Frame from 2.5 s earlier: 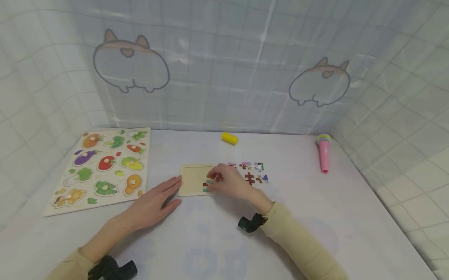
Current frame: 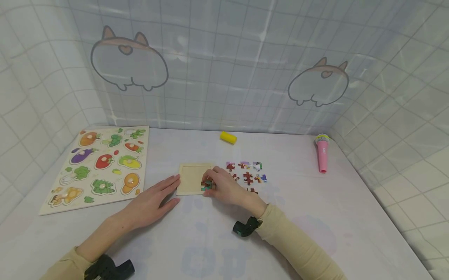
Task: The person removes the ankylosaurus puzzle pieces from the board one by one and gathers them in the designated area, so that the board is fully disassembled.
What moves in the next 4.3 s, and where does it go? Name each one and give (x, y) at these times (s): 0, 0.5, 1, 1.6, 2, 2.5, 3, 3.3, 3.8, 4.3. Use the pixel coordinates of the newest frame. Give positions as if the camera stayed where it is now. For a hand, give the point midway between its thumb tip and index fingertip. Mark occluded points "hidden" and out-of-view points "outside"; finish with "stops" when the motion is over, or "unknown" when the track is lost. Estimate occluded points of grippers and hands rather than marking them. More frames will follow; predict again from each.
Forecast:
green and brown corner jigsaw piece: (206, 186) (206, 185) (206, 185) (229, 179) (259, 181) (266, 190) stops
right hand: (196, 190) (195, 190) (194, 190) (222, 179) (253, 179) (260, 186) (260, 190) stops

